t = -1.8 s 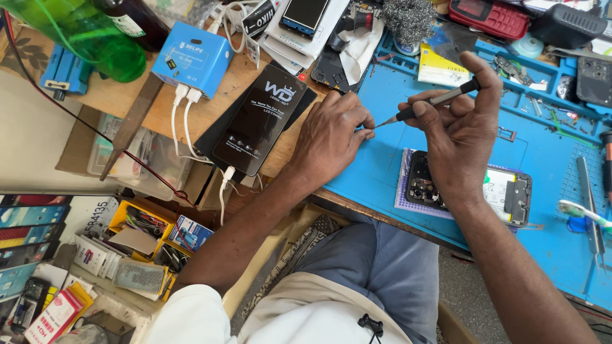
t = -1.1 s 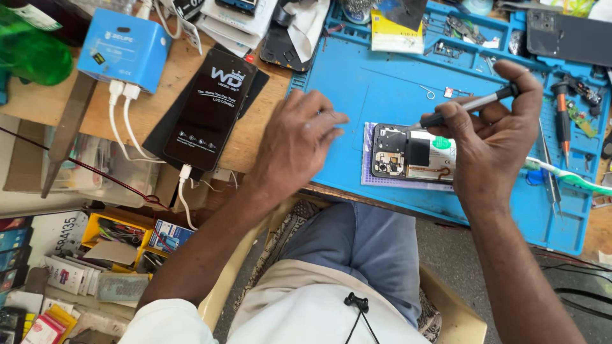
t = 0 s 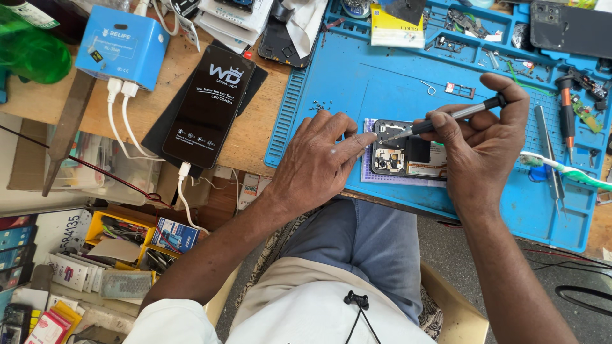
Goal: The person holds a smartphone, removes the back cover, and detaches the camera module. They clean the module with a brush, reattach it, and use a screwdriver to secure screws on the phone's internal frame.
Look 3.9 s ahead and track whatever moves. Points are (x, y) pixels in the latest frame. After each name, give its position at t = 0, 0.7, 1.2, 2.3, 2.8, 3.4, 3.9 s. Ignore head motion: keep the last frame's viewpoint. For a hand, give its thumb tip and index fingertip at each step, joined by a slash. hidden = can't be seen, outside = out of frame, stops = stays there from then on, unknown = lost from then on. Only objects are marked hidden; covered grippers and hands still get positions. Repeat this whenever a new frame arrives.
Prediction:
black and silver precision screwdriver: (454, 116) (456, 129) (457, 129) (456, 134) (462, 132) (495, 120) (478, 112)
left hand: (357, 155)/(371, 136) (365, 152)/(380, 136) (366, 155)/(378, 138) (376, 181)/(377, 119) (378, 147)/(382, 133) (375, 115)/(373, 120) (364, 106)/(367, 121)
right hand: (437, 116)/(480, 89) (431, 128)/(484, 107) (434, 128)/(490, 107) (433, 135)/(486, 113) (441, 130)/(501, 110) (467, 117)/(551, 93) (442, 111)/(538, 80)

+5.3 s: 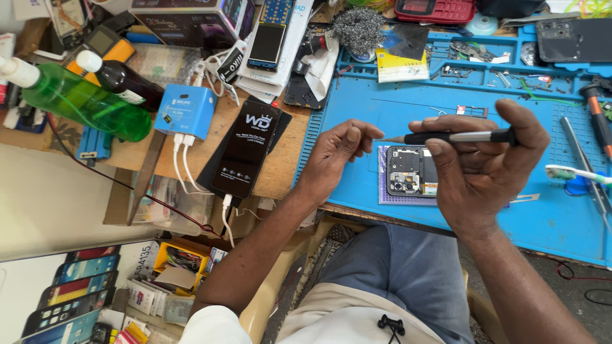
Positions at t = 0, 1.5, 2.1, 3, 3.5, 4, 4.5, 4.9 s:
black and silver precision screwdriver: (456, 138) (406, 143) (406, 140) (403, 144) (425, 104) (365, 92) (459, 105) (482, 131)
left hand: (361, 136)/(381, 139) (388, 202)/(379, 137) (389, 204)/(378, 140) (389, 202)/(381, 141) (331, 167)/(329, 157) (300, 152)/(296, 141) (368, 186)/(367, 148) (401, 199)/(395, 152)
right hand: (430, 141)/(494, 113) (399, 151)/(408, 117) (388, 153)/(394, 115) (398, 154)/(398, 123) (419, 109)/(452, 63) (362, 96)/(371, 50) (452, 106)/(494, 67) (475, 132)/(513, 102)

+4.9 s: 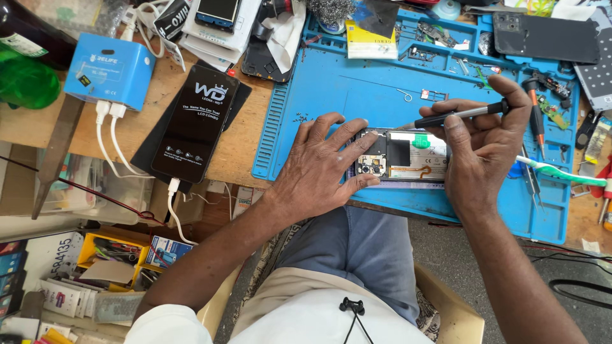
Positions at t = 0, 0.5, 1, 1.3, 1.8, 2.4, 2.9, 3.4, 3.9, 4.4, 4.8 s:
black and silver precision screwdriver: (457, 116) (455, 118) (453, 121) (424, 118) (418, 111) (413, 102) (417, 107) (420, 105) (420, 101) (343, 87) (427, 118)
left hand: (377, 185)/(371, 135) (377, 185)/(371, 135) (373, 192)/(370, 133) (373, 192)/(373, 136) (371, 190)/(374, 137) (377, 187)/(379, 134) (376, 187)/(377, 133) (375, 189)/(374, 133) (286, 129)/(277, 83) (222, 127)/(228, 85) (340, 171)/(329, 114)
right hand: (451, 116)/(489, 88) (448, 117)/(485, 90) (444, 120)/(482, 97) (406, 122)/(435, 80) (393, 118)/(409, 69) (390, 116)/(404, 65) (391, 124)/(407, 72) (392, 119)/(414, 68) (402, 107)/(453, 59) (340, 93)/(358, 40) (405, 125)/(461, 90)

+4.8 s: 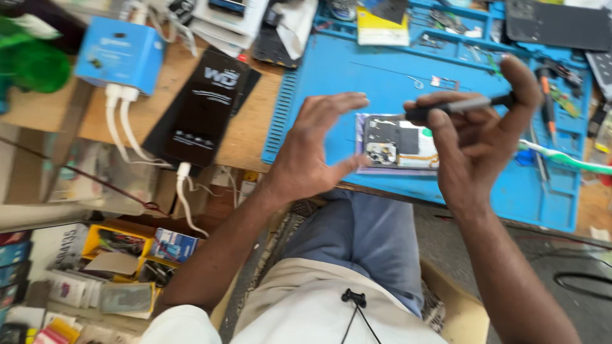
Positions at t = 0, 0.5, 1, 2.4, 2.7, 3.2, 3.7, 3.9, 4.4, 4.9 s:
black and silver precision screwdriver: (458, 107) (479, 173) (481, 178) (454, 152) (447, 164) (442, 163) (434, 165) (430, 164) (525, 118) (368, 79)
left hand: (363, 159)/(356, 100) (382, 180)/(383, 113) (383, 181)/(383, 113) (384, 176)/(391, 120) (391, 180)/(402, 126) (381, 180)/(390, 121) (384, 179)/(389, 122) (387, 180)/(392, 121) (387, 167)/(384, 102) (260, 107)/(266, 76)
right hand: (434, 114)/(498, 78) (460, 172)/(512, 161) (463, 177)/(514, 164) (415, 156)/(440, 117) (426, 171)/(442, 134) (423, 178)/(443, 138) (419, 173)/(417, 127) (417, 183)/(428, 140) (457, 121)/(526, 72) (361, 83)/(385, 42)

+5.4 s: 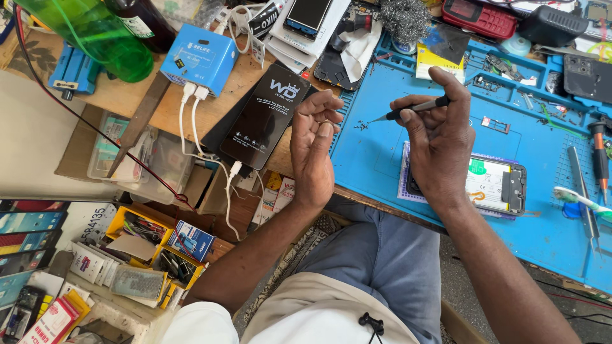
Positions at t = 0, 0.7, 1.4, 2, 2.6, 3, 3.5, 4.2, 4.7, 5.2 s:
black and silver precision screwdriver: (413, 110) (501, 177) (503, 180) (502, 201) (502, 209) (502, 207) (468, 186) (479, 176) (491, 177) (472, 182)
left hand: (328, 128)/(330, 100) (410, 203)/(425, 138) (413, 203)/(423, 136) (414, 203)/(426, 143) (415, 204)/(426, 142) (415, 204)/(426, 141) (412, 201)/(428, 140) (416, 198)/(432, 135) (418, 199)/(433, 133) (420, 196)/(430, 130)
right hand: (406, 111)/(435, 79) (489, 170)/(539, 159) (486, 173)/(539, 162) (486, 194)/(548, 192) (492, 204)/(546, 203) (493, 203)/(545, 202) (444, 188)/(474, 160) (453, 190)/(469, 150) (457, 180)/(491, 143) (452, 192)/(482, 150)

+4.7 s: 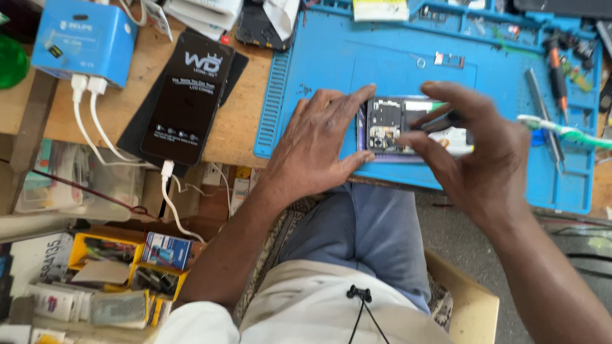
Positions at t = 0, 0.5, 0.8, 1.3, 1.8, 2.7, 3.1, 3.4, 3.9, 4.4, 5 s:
black and silver precision screwdriver: (435, 122) (417, 132) (494, 77) (337, 32) (336, 36) (399, 46) (416, 60) (420, 74) (443, 104) (446, 119) (448, 122)
left hand: (370, 162)/(369, 84) (371, 159)/(365, 83) (360, 143)/(344, 71) (219, 62)/(226, 41) (226, 62)/(233, 43) (324, 101)/(296, 41) (326, 103)/(302, 51) (343, 111)/(319, 58) (332, 110)/(329, 70) (340, 118)/(348, 86) (362, 156)/(360, 87)
right hand: (401, 133)/(427, 82) (400, 147)/(420, 93) (422, 89)/(483, 30) (327, 40)/outside (325, 39)/outside (386, 40)/outside (411, 55)/(463, 16) (413, 69)/(463, 32) (431, 101)/(483, 72) (434, 116)/(486, 91) (435, 119)/(487, 94)

